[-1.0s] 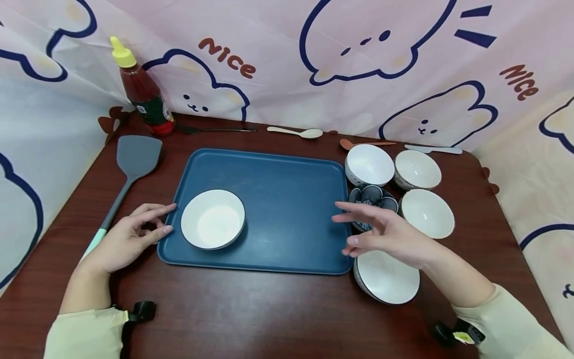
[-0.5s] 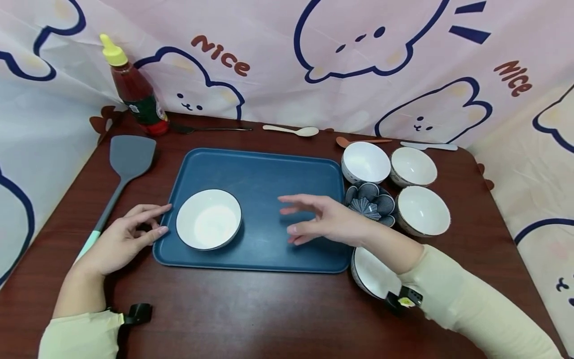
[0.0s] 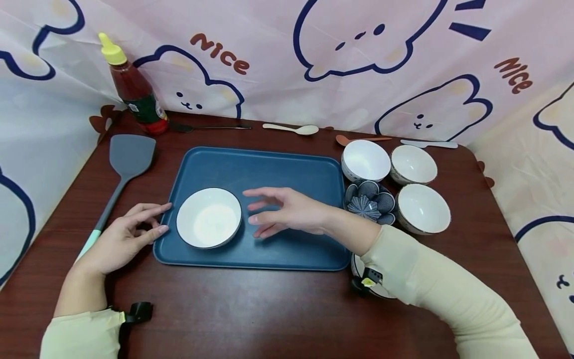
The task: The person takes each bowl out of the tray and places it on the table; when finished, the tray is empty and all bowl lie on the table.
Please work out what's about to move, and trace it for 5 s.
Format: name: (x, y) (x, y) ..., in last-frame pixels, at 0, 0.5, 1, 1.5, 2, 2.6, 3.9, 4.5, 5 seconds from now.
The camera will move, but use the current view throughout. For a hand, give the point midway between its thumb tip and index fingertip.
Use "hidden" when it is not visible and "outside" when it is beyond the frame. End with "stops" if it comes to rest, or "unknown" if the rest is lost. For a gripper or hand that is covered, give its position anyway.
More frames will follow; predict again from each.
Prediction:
white bowl with black rim: (209, 218) (209, 218) (213, 220) (234, 210) (275, 215) (347, 227) (453, 248) (466, 261) (451, 267)
right hand: (242, 206) (223, 203) (226, 205) (250, 196) (291, 199) (360, 210) (467, 235) (479, 247) (462, 255)

